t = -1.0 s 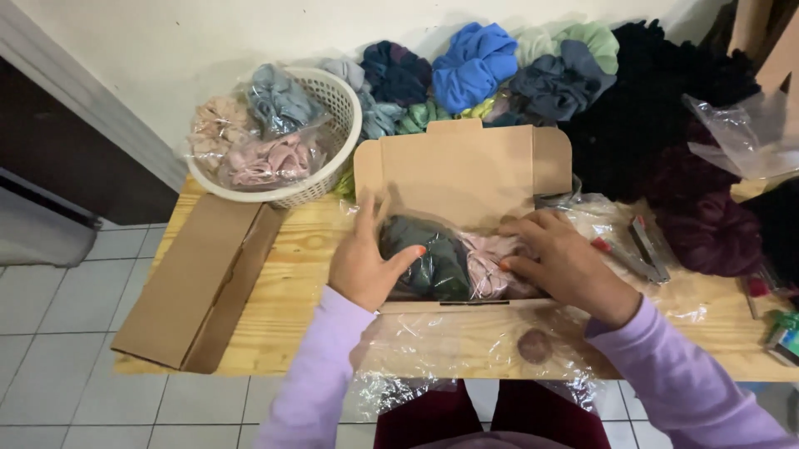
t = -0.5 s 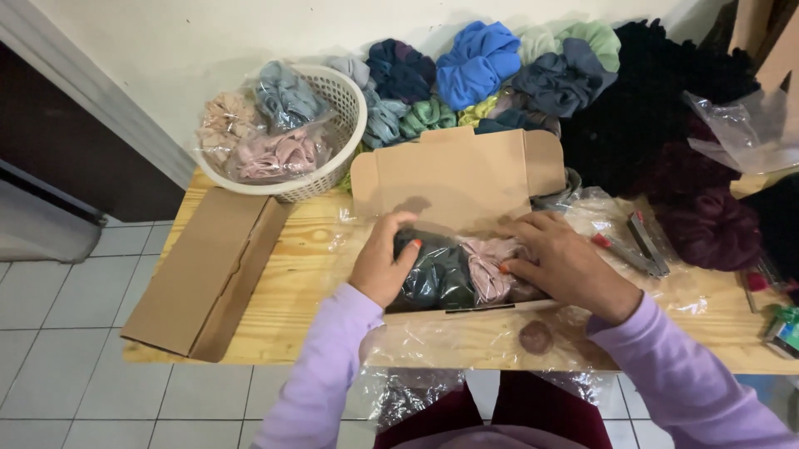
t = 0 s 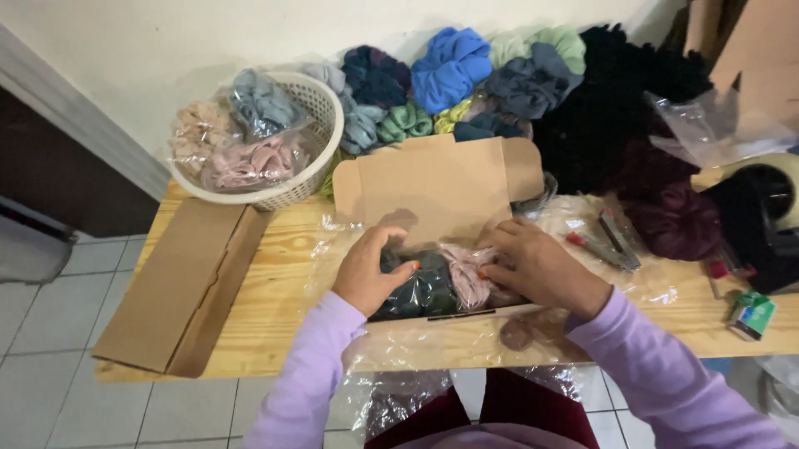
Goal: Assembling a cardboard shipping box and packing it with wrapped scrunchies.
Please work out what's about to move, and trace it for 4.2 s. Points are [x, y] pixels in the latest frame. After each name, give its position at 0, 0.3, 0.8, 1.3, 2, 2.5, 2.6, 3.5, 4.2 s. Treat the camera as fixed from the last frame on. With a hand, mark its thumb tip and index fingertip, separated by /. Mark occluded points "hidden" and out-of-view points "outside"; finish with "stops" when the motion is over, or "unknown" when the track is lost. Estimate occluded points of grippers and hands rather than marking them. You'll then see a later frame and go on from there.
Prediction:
cardboard mailer box: [439, 244] [437, 246] [444, 244] [444, 239] [451, 252] [449, 246] [450, 245] [444, 222] [448, 235]
wrapped dark green scrunchie: [418, 283] [418, 289] [419, 289] [418, 287] [425, 280] [426, 272] [426, 269] [383, 229] [383, 229]
wrapped pink scrunchie: [474, 274] [481, 279] [491, 265] [491, 265] [491, 265] [491, 265] [491, 265] [484, 234] hidden
left hand: [417, 267]/[405, 236] [416, 270]/[409, 248] [418, 270]/[412, 249] [416, 269]/[408, 251] [415, 263]/[405, 244] [415, 256]/[406, 238] [416, 255]/[405, 239] [507, 265]/[504, 234] [497, 271]/[504, 239]
right hand: [481, 275]/[476, 250] [470, 283]/[464, 243] [526, 175]/[537, 153] [536, 197]/[548, 143] [549, 235]/[563, 163] [559, 229]/[557, 166] [554, 231]/[557, 168] [544, 203]/[540, 143] [544, 229]/[529, 204]

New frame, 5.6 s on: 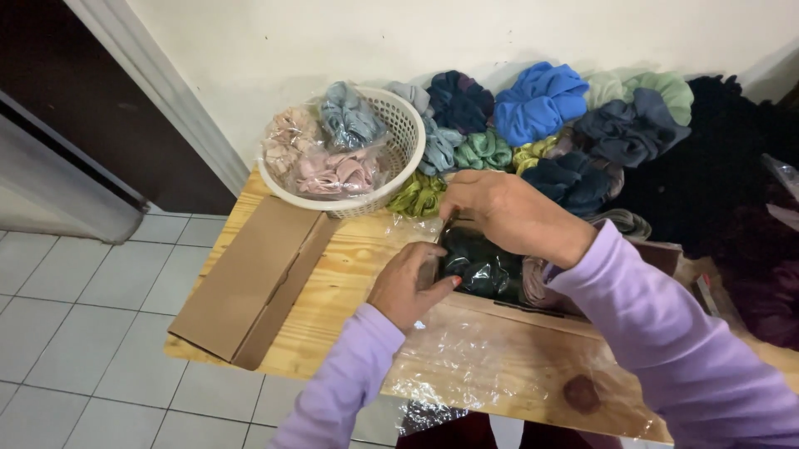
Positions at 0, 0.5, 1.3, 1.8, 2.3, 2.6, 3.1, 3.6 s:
cardboard mailer box: [549, 284] [547, 285] [543, 273] [545, 270] [543, 269] [539, 269] [536, 270] [486, 261]
left hand: [457, 284]/[443, 253] [460, 282]/[442, 244] [474, 282]/[478, 239] [482, 290]/[479, 247] [484, 297]/[473, 251] [475, 280]/[467, 251] [484, 279]/[458, 226] [395, 289]/[342, 225]
right hand: [457, 200]/[443, 220] [457, 203]/[447, 224] [542, 307]/[528, 263] [534, 306]/[526, 268] [530, 303]/[521, 298] [531, 322]/[531, 268] [603, 280]/[624, 264] [618, 304]/[640, 225]

